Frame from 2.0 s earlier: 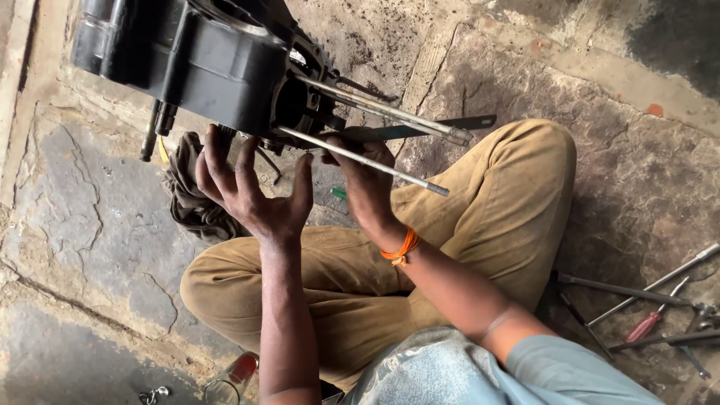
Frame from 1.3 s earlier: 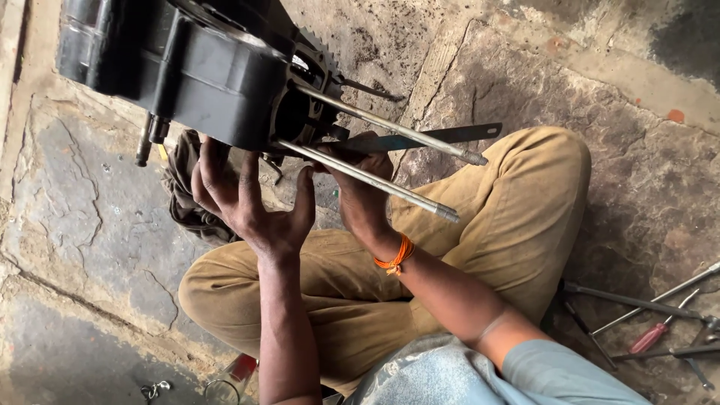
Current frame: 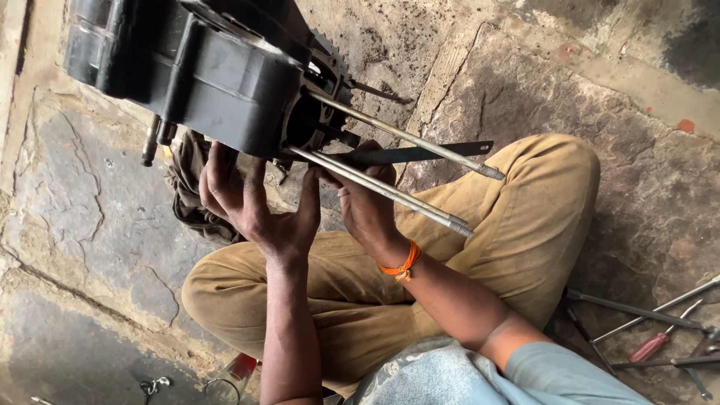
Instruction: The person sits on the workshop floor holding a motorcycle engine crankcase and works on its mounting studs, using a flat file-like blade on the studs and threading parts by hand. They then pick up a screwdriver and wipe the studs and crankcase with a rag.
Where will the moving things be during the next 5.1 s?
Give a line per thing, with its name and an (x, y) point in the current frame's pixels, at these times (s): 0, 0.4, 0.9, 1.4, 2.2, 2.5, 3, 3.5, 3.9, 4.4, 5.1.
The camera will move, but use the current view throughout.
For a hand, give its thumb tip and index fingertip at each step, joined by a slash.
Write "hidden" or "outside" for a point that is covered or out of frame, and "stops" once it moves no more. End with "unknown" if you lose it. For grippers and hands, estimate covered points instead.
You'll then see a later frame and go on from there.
flat hacksaw blade: (399, 154) (409, 161) (390, 161) (414, 163) (426, 194) (424, 193) (423, 191) (434, 172) (416, 204) (412, 218) (420, 209)
left hand: (312, 166)/(265, 150) (311, 167)/(265, 150) (307, 168)/(265, 153) (313, 163)/(258, 150) (312, 169)/(265, 148) (291, 184)/(265, 147) (289, 186)/(266, 150) stops
right hand: (334, 175)/(322, 160) (339, 168)/(340, 163) (336, 166)/(339, 164) (331, 164)/(337, 157) (328, 174)/(338, 170) (332, 171)/(339, 168) (326, 174)/(342, 181) (335, 164)/(338, 157) (330, 171)/(334, 173) (325, 181)/(327, 171) (331, 173)/(332, 166)

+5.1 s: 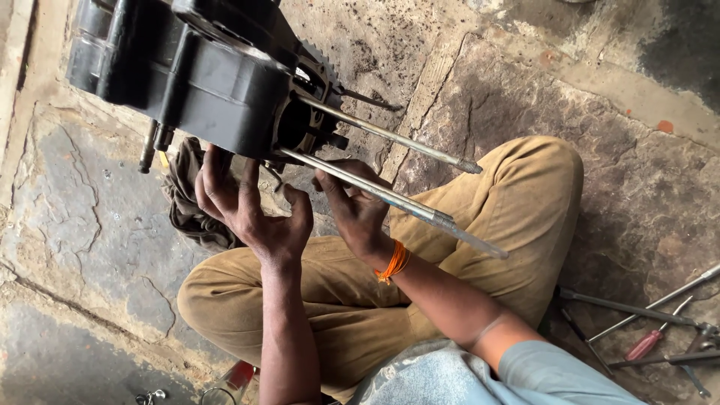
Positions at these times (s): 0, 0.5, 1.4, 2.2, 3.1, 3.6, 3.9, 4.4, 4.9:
flat hacksaw blade: (409, 209) (400, 214) (410, 135) (423, 130) (409, 151) (409, 152) (410, 155) stops
left hand: (279, 193)/(256, 149) (280, 190)/(258, 151) (288, 178)/(256, 154) stops
right hand: (321, 175)/(322, 169) (316, 184)/(316, 173) (344, 159)/(340, 149) (331, 154)/(334, 142) (330, 161)/(327, 151) (331, 160)/(327, 151) (327, 163)/(325, 154) stops

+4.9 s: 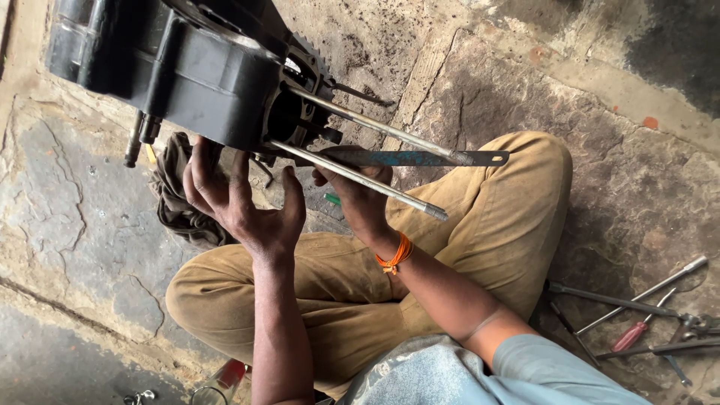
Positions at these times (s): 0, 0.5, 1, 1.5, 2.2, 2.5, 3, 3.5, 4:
flat hacksaw blade: (405, 159) (403, 166) (406, 172) (401, 197) (400, 196) (387, 198) (393, 243) (356, 240) (353, 245)
left hand: (280, 174)/(248, 144) (272, 179)/(248, 144) (273, 185)/(248, 143) (270, 183)/(246, 143) (269, 185)/(248, 145) (272, 183)/(248, 142) (266, 184)/(251, 144) (274, 185)/(252, 142) (276, 186)/(252, 141)
right hand: (322, 163)/(320, 157) (321, 166)/(320, 161) (322, 164)/(320, 156) (318, 174)/(319, 168) (316, 176)/(319, 169) (306, 185)/(308, 168) (319, 191)/(318, 176) (315, 184)/(311, 172) (316, 187)/(309, 171)

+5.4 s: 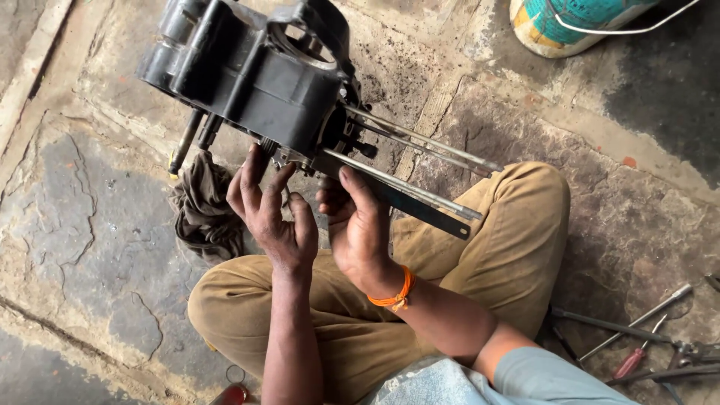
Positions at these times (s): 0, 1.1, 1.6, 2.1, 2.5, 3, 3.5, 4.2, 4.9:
black engine crankcase with studs: (263, 84) (259, 89) (250, 85) (242, 91) (244, 89) stops
flat hacksaw blade: (393, 198) (458, 76) (416, 65) (419, 74) (422, 79) (408, 91) (424, 63) (422, 83) (516, 56)
left hand: (292, 199)/(293, 165) (286, 197)/(283, 170) (283, 193)/(280, 170) (283, 189)/(278, 169) (284, 188)/(279, 170) (285, 188)/(279, 168) (283, 187)/(282, 169) stops
right hand: (348, 172)/(333, 171) (367, 116)/(369, 110) (341, 129)/(337, 112) (332, 136)/(332, 124) (337, 145)/(330, 129) (333, 142)/(329, 129) (345, 123)/(346, 111) (341, 122)/(344, 118) (379, 83)/(383, 83)

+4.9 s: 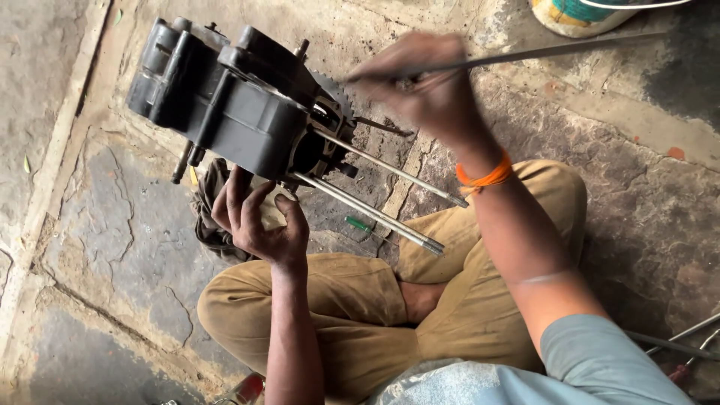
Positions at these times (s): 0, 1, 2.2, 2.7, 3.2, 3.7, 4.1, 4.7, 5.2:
black engine crankcase with studs: (233, 108) (277, 113) (272, 102) (268, 103) (267, 105) (266, 107) (262, 110) (250, 131) (250, 131)
flat hacksaw blade: (495, 58) (437, 84) (428, 124) (428, 127) (430, 130) (428, 133) (429, 135) (417, 125) (410, 110)
left hand: (275, 199)/(273, 186) (269, 202)/(264, 189) (268, 205)/(262, 194) (265, 205)/(261, 194) (267, 205)/(262, 195) (266, 206)/(260, 195) (266, 206)/(260, 195) (247, 219)/(234, 199) (220, 112)/(190, 86)
right hand: (351, 99)/(356, 99) (373, 94)/(370, 94) (367, 113)/(368, 102) (365, 115)/(367, 106) (367, 118)/(369, 107) (363, 120)/(366, 111) (365, 120)/(367, 110) (402, 97)/(391, 64) (411, 99)/(404, 82)

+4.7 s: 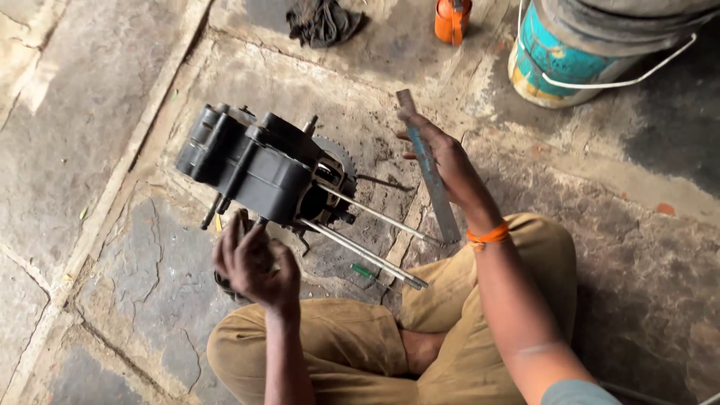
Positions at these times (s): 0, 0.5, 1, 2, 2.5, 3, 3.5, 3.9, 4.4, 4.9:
black engine crankcase with studs: (262, 166) (262, 166) (290, 101) (296, 84) (296, 89) (295, 89) (288, 92) (289, 90) (288, 96) (293, 102)
flat hacksaw blade: (426, 164) (420, 151) (396, 166) (390, 166) (392, 164) (400, 165) (402, 163) (397, 158) (399, 162) (402, 171)
left hand: (270, 242)/(261, 223) (255, 149)/(234, 129) (301, 140)/(253, 82) (320, 151)/(262, 85) (318, 149)/(263, 89) (316, 145)/(263, 89) (315, 147)/(258, 93) (319, 144)/(261, 90) (315, 149)/(260, 93) (315, 149)/(259, 94)
right hand: (412, 139)/(403, 112) (421, 141)/(415, 127) (375, 173)/(376, 135) (367, 172)/(365, 142) (367, 167)/(366, 138) (369, 175)/(361, 146) (369, 172)/(360, 147) (363, 166)/(357, 140) (364, 170)/(356, 142) (365, 177)/(359, 151)

